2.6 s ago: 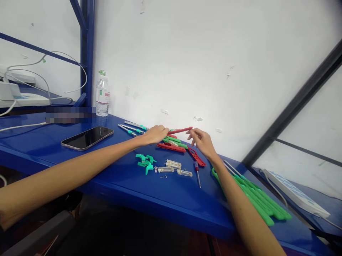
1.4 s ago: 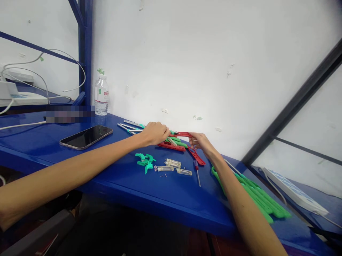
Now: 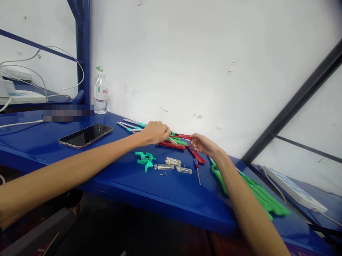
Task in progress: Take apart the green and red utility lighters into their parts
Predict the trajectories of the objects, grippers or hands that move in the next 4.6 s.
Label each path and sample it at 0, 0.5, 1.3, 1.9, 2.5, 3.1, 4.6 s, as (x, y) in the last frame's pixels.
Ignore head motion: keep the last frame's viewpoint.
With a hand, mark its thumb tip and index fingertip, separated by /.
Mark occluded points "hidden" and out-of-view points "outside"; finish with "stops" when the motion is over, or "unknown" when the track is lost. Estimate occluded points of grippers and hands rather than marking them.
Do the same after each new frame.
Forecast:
right hand: (186, 136)/(184, 139) (188, 134)/(186, 139) (193, 136)/(191, 140) (194, 135)/(190, 140) (193, 135)/(192, 140) (193, 136)/(192, 140) (184, 155)/(194, 155)

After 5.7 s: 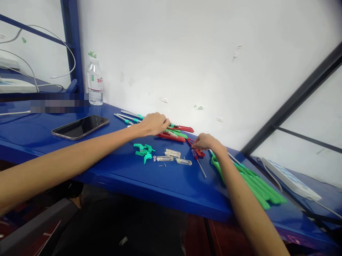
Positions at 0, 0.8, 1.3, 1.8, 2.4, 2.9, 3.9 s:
red lighter casing half: (197, 149) (197, 124) (192, 118) (186, 125) (193, 121) (191, 121) (199, 119)
right hand: (191, 147)/(195, 147) (194, 129)/(196, 131) (192, 120)/(194, 129) (188, 119)/(195, 131) (191, 116)/(200, 129) (191, 117)/(197, 127) (196, 118)/(196, 122)

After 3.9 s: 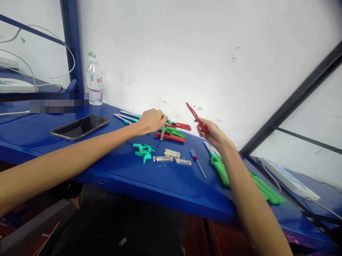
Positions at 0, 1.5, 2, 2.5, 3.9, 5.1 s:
red utility lighter with metal nozzle: (172, 124) (161, 142) (160, 118) hidden (156, 172) (155, 173)
red lighter casing half: (198, 119) (194, 119) (201, 117) (200, 117) (199, 130) (198, 161)
left hand: (166, 122)/(162, 119) (157, 141)/(153, 136) (158, 115)/(148, 122) unknown
right hand: (196, 118)/(195, 122) (193, 116)/(192, 121) (200, 114)/(197, 117) (198, 114)/(196, 117) (200, 125)/(202, 120) (201, 166)/(202, 156)

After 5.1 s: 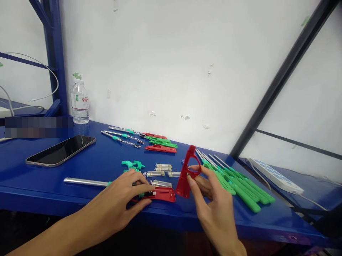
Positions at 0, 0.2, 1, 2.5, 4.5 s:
red lighter casing half: (187, 173) (200, 179) (186, 175) stops
right hand: (190, 178)/(191, 168) (202, 177)/(205, 163) (173, 196)/(171, 197) (171, 194)/(171, 197) unknown

